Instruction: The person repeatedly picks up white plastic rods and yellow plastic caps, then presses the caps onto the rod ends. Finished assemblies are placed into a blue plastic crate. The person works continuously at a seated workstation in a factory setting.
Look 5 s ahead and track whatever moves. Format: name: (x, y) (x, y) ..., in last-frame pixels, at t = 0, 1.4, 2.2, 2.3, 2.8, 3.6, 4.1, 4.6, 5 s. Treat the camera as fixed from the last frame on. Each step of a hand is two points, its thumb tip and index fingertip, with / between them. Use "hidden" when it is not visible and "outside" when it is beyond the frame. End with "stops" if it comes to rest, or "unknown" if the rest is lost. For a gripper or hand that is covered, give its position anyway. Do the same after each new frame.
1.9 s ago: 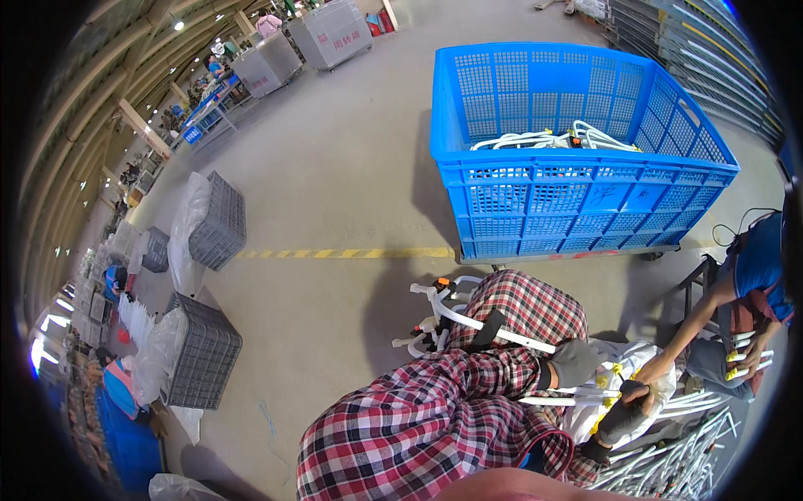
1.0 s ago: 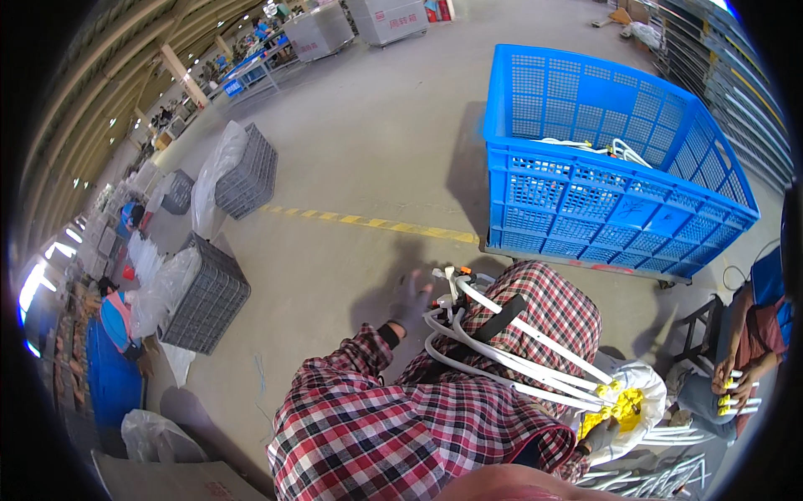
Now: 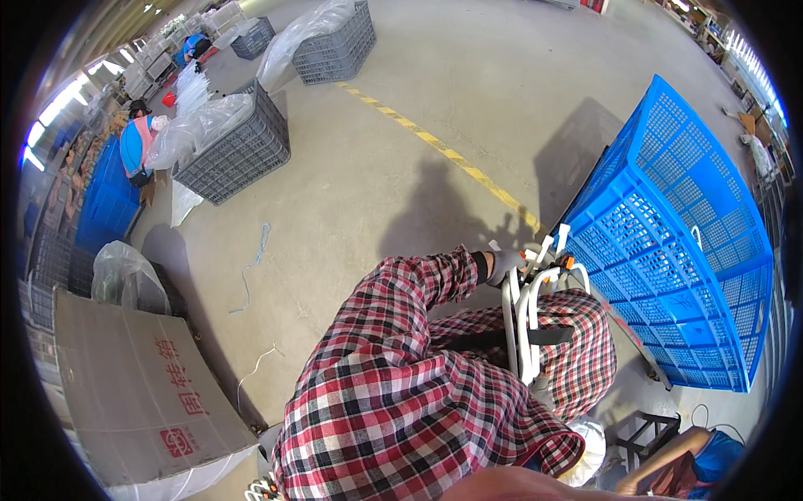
bundle of curved white rods: (524, 313) (638, 167) (711, 230) (711, 230) hidden hidden hidden hidden hidden
bundle of curved white rods: hidden hidden hidden hidden hidden outside (466, 500) (445, 465) (451, 460)
left hand: (525, 268)/(524, 273) (538, 62)/(535, 38) (636, 167)/(637, 159) (636, 160)/(637, 154) (611, 279)/(613, 270) (602, 263)/(598, 257) (616, 227)/(612, 223) (615, 239)/(611, 236) (613, 228)/(611, 225)
right hand: (529, 371)/(549, 353) (685, 222)/(699, 200) (692, 301)/(703, 298) (653, 337)/(665, 334) (430, 464)/(427, 462) (468, 496)/(464, 496) (451, 492)/(445, 490) (438, 449)/(440, 458) (443, 450)/(440, 468)

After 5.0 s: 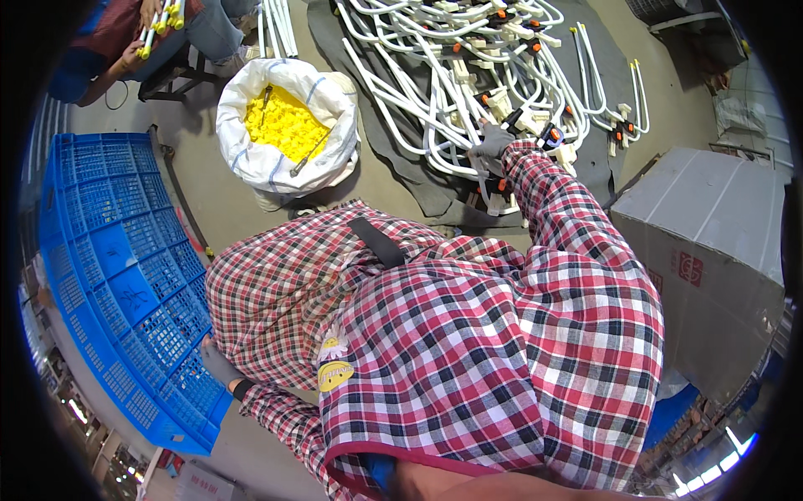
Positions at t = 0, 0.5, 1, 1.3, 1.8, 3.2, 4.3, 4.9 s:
bundle of curved white rods: (467, 132) (476, 141) (444, 160) (441, 162) (478, 207) (516, 175) (622, 57) hidden
left hand: (206, 340)/(206, 334) (205, 343)/(204, 336) (205, 343)/(204, 336) (205, 344)/(205, 337) (204, 341)/(203, 333) (216, 294)/(217, 293) (191, 291)/(181, 285) (223, 500)/outside
right hand: (471, 155)/(484, 124) (477, 164)/(489, 159) (425, 178)/(430, 183) (429, 176)/(429, 187) (487, 193)/(483, 219) (545, 195)/(540, 207) unknown

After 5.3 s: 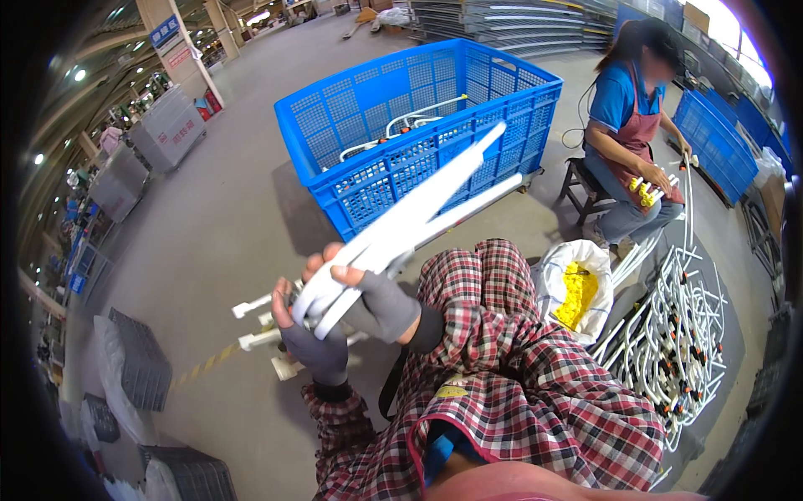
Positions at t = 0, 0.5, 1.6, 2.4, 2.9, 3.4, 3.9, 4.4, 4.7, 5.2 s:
bundle of curved white rods: (370, 250) (407, 291) (465, 319) (477, 323) (483, 315) (481, 322) (496, 325) (505, 319) (503, 322) (499, 325)
left hand: (324, 305)/(275, 288) (368, 342)/(359, 309) (426, 308)/(429, 289) (470, 322)/(479, 298) (468, 304)/(477, 290) (498, 315)/(505, 300) (502, 305)/(508, 292) (512, 303)/(514, 293) (510, 304)/(510, 294) (513, 307)/(516, 291)
right hand: (342, 273)/(327, 256) (460, 250)/(421, 246) (527, 310)/(518, 314) (498, 320)/(498, 313) (515, 349)/(520, 340) (520, 339)/(524, 331) (578, 309)/(582, 300) (533, 333)/(541, 323) (539, 330)/(542, 325) (590, 309)/(579, 313)

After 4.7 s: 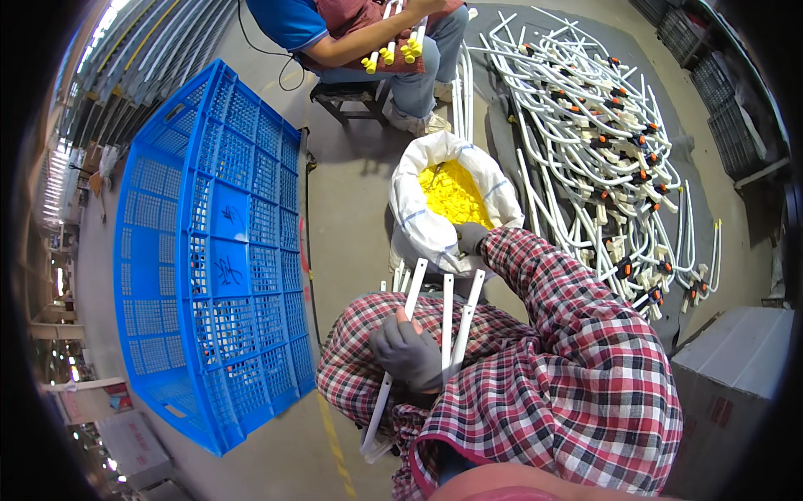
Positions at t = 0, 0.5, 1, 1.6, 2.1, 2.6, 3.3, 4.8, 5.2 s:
bundle of curved white rods: (424, 341) (424, 336) (425, 321) (425, 330) (426, 331) (426, 331) (417, 334) stops
yellow plastic cap: hidden hidden (441, 214) (422, 240) (423, 249) (425, 249) (412, 262) (411, 253) (408, 253)
yellow plastic cap: hidden hidden hidden hidden hidden hidden (404, 230) (426, 254) (424, 261)
left hand: (410, 318)/(399, 310) (415, 307)/(399, 297) (416, 286)/(398, 277) (418, 290)/(403, 284) (419, 290)/(402, 281) (421, 289)/(406, 284) (425, 303)/(406, 293) (425, 301)/(422, 303) (423, 301)/(420, 300)
right hand: (453, 239)/(451, 229) (473, 187)/(468, 199) (437, 216)/(432, 218) (425, 247)/(412, 241) (415, 240)/(417, 248) (390, 236)/(415, 244) (391, 207)/(386, 229) (402, 258)/(396, 266) (389, 244)/(388, 251)

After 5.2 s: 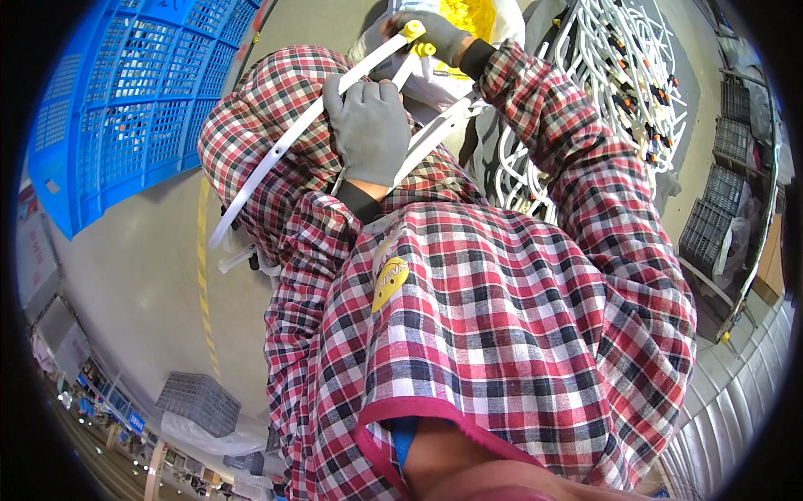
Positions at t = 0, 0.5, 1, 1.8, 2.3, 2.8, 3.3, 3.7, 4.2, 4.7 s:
bundle of curved white rods: (358, 132) (351, 123) (362, 122) (345, 137) (337, 155) (347, 154) (344, 152) (343, 151) (342, 154) (337, 159)
yellow plastic cap: (413, 29) (412, 28) (411, 27) (357, 59) (349, 73) (352, 71) (334, 59) (331, 67) (332, 76) (336, 71)
yellow plastic cap: (425, 50) (423, 50) (420, 50) (402, 41) (393, 47) (394, 48) (391, 44) (390, 46) stops
yellow plastic cap: hidden hidden hidden hidden hidden (464, 62) (460, 66) (457, 67) (449, 75) (451, 78)
yellow plastic cap: hidden hidden hidden hidden hidden hidden hidden hidden (415, 67) (431, 84)
left hand: (391, 96)/(387, 94) (388, 89)/(379, 89) (407, 145)/(403, 128) (389, 145)/(388, 120) (403, 157)/(388, 113) (400, 117)/(398, 105) (406, 116)/(400, 98) (408, 118)/(399, 102) (409, 118)/(398, 117) (353, 148)/(345, 113)
right hand: (385, 17)/(375, 27) (370, 2)/outside (483, 39)/(481, 39) (461, 36)/(462, 27) (478, 41)/(481, 38) (469, 48)/(460, 47) (454, 68)/(435, 62) (453, 68)/(445, 51) (382, 54)/(377, 69) (419, 66)/(415, 72)

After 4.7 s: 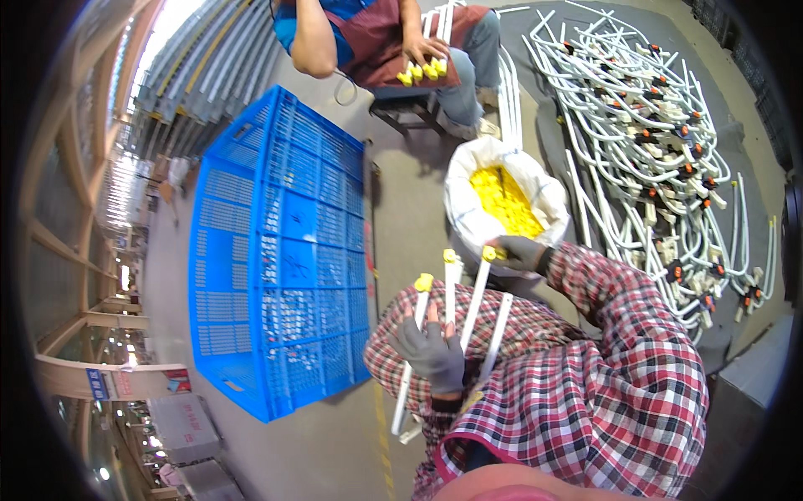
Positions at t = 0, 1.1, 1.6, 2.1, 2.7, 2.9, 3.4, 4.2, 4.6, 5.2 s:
bundle of curved white rods: (445, 332) (454, 333) (452, 331) (452, 330) (454, 332) (449, 327) (448, 317) stops
yellow plastic cap: (424, 283) (440, 258) stops
yellow plastic cap: (449, 257) (453, 251) (454, 247) (453, 247) (451, 249) (443, 244) stops
yellow plastic cap: (501, 253) (538, 229) (499, 266) (504, 269) (500, 284) (489, 278) (491, 262) stops
left hand: (453, 322)/(439, 305) (490, 330)/(477, 319) (499, 309)/(487, 296) (506, 300)/(492, 303) (501, 323)/(482, 303) (490, 330)/(472, 309) (490, 303)/(475, 292) (490, 298)/(474, 293) (500, 281)/(487, 263) (492, 302)/(476, 296)
right hand: (487, 246)/(486, 251) (541, 220)/(536, 222) (503, 264)/(488, 265) (478, 271)/(473, 274) (488, 272)/(481, 270) (508, 231)/(507, 229) (498, 230)/(504, 231) (752, 291)/(781, 183) unknown

